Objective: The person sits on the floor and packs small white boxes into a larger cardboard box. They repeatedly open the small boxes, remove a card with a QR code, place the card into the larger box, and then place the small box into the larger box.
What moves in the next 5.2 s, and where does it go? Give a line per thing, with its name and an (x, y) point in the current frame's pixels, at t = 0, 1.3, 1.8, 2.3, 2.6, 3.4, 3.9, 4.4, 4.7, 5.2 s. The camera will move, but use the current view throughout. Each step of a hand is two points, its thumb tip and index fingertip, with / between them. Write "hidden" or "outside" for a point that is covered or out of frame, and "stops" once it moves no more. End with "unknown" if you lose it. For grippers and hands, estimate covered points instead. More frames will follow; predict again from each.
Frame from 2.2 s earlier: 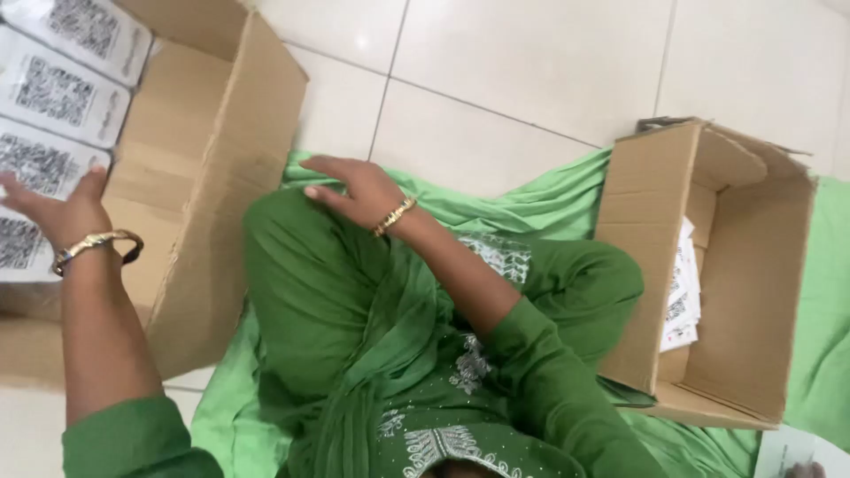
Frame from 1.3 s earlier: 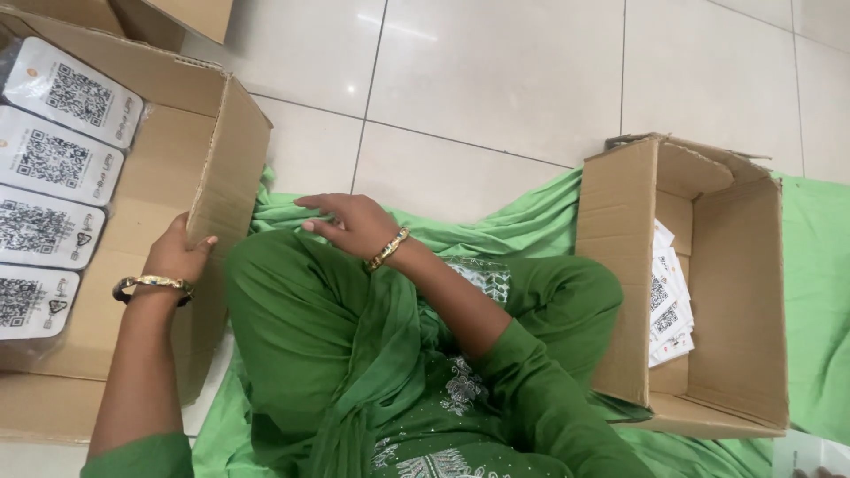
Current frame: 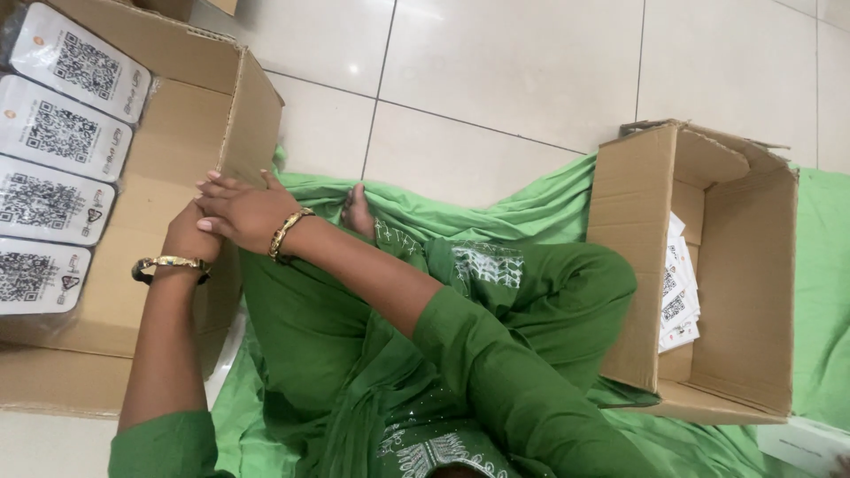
white JioVoiceBox retail box: hidden hidden hidden (426, 132) (456, 171) (452, 174) (459, 163) (464, 168) (465, 162) (474, 174)
right hand: (202, 226)/(198, 199) (255, 235)/(235, 203) (266, 242)/(245, 205) (337, 228)/(328, 187) (438, 203)/(458, 167) (481, 197)/(506, 192) (470, 197)/(480, 189) (471, 202)/(491, 197) (475, 240)/(494, 192) (529, 207)/(515, 191)

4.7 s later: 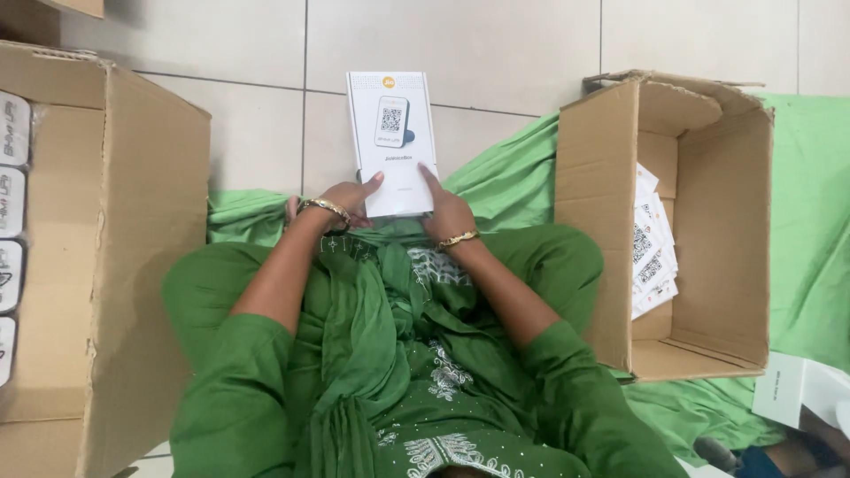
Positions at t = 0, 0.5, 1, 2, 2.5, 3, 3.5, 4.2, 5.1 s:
white JioVoiceBox retail box: (392, 135) (399, 152) (389, 153) (395, 162) (395, 162) (395, 162) (395, 162) (382, 160) (338, 118)
paper QR code card: hidden hidden (390, 155) (499, 145) (651, 229) (599, 243) (636, 271) stops
plastic-wrapped QR speaker: hidden hidden hidden (399, 164) (399, 164) (399, 164) (399, 164) (387, 165) (398, 197)
left hand: (380, 175)/(366, 214) (359, 184)/(349, 161) (363, 194)/(345, 154) (483, 182)/(470, 133) (634, 241)/(649, 207) (612, 249)/(622, 207) (371, 207)/(341, 155) (377, 213)/(345, 143) (405, 180)/(371, 112)
right hand: (418, 220)/(431, 165) (459, 183)/(443, 167) (435, 140)/(450, 115) (523, 183)/(540, 162) (666, 262)/(689, 250) (628, 265)/(670, 252) (456, 178)/(460, 152) (384, 142)/(403, 119) (416, 156)/(418, 159)

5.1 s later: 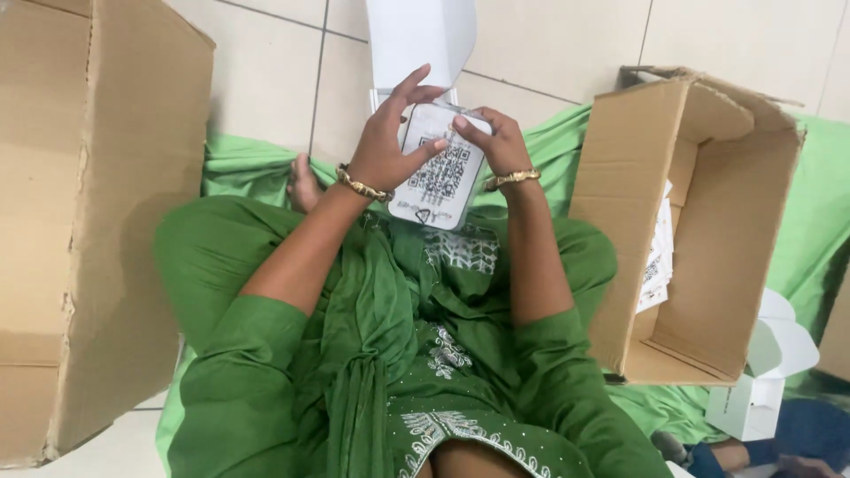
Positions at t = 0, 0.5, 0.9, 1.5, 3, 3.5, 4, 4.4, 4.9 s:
white JioVoiceBox retail box: (414, 96) (414, 96) (414, 96) (414, 96) (414, 96) (414, 96) (351, 188) (349, 183) (345, 173)
plastic-wrapped QR speaker: (437, 167) (424, 143) (402, 145) outside outside outside stops
left hand: (447, 148)/(421, 63) (406, 97)/(404, 87) (404, 126)/(380, 91) outside outside (173, 5)/(163, 28) (310, 76)/(293, 21) (320, 172)/(305, 76) (330, 157)/(317, 89)
right hand: (457, 120)/(457, 123) (453, 109)/(455, 96) (436, 112)/(428, 101) (12, 193)/outside (7, 155)/outside (371, 187)/(389, 150) (393, 198)/(403, 172) (395, 171)/(444, 115) (405, 151)/(435, 109)

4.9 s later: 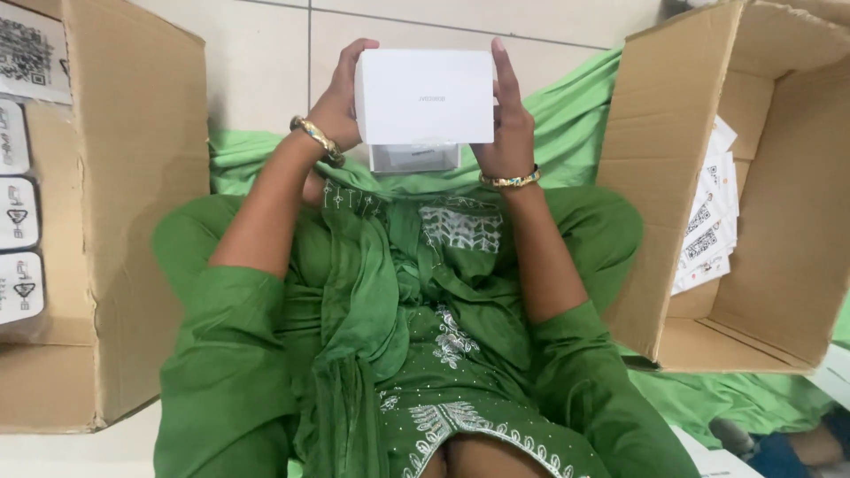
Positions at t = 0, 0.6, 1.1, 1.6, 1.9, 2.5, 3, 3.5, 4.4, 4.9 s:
white JioVoiceBox retail box: (422, 109) (413, 103) (419, 106) (416, 108) (418, 103) (426, 96) (424, 99) (429, 80) (430, 54) (424, 58)
left hand: (388, 122)/(373, 47) (348, 119)/(383, 43) (379, 85)/(374, 55) (390, 92)/(370, 92) (389, 98)/(367, 110) (401, 155)/(391, 147) (396, 154)/(383, 141) (379, 150)/(376, 50) (390, 114)/(378, 30) (407, 87)/(368, 35)
right hand: (471, 103)/(506, 45) (466, 137)/(452, 76) (468, 101)/(476, 76) (452, 109)/(456, 107) (454, 114)/(455, 123) (448, 163)/(459, 124) (444, 163)/(446, 140) (436, 154)/(475, 61) (439, 121)/(469, 43) (442, 81)/(467, 54)

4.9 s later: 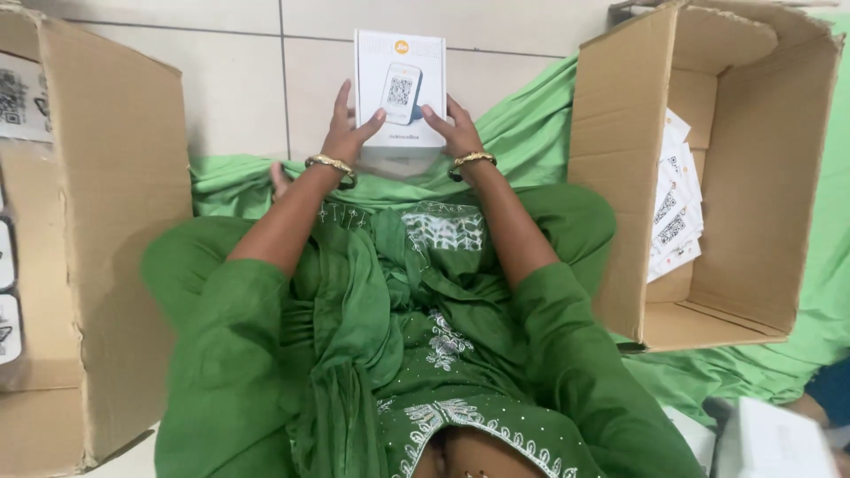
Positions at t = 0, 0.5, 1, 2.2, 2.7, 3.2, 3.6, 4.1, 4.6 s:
white JioVoiceBox retail box: (401, 93) (414, 136) (479, 247) hidden hidden hidden hidden hidden hidden
white JioVoiceBox retail box: hidden hidden hidden (481, 299) (378, 172) (389, 153) (376, 151) (375, 163) (383, 168)
left hand: (387, 124)/(345, 77) (392, 167)/(360, 127) (449, 291)/(411, 222) (576, 393)/(592, 358) (371, 207)/(319, 160) (358, 176)/(305, 150) (358, 173)/(290, 151) (350, 163)/(305, 137) (330, 152)/(333, 139)
right hand: (420, 116)/(442, 87) (457, 162)/(471, 131) (516, 303)/(532, 239) (656, 447)/(690, 428) (392, 202)/(420, 133) (418, 158)/(459, 120) (410, 153)/(440, 122) (421, 200)/(451, 175) (445, 205)/(427, 188)

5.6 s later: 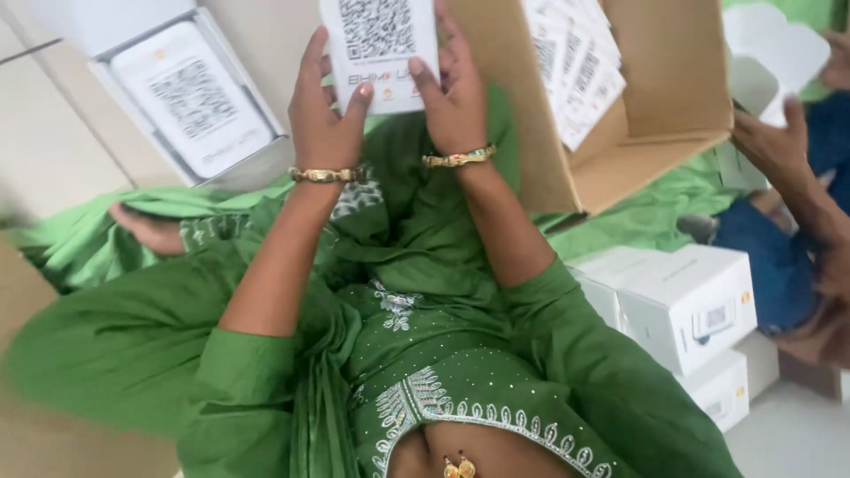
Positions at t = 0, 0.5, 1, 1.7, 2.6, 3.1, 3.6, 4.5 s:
white JioVoiceBox retail box: (189, 96) (189, 96) (189, 96) (238, 109) outside outside outside (155, 130)
paper QR code card: (380, 42) (619, 64) (574, 91) stops
plastic-wrapped QR speaker: (191, 98) (191, 98) (191, 98) (237, 108) (25, 294) outside outside outside
left hand: (370, 90)/(319, 34) (597, 92)/(608, 15) (299, 114)/(251, 57) (275, 165)/(167, 114) (95, 257)/(22, 194) outside outside outside
right hand: (412, 68)/(440, 14) (651, 89)/(716, 60) (456, 75)/(481, 19) (210, 55)/(245, 27) outside outside outside (249, 128)/(238, 76)

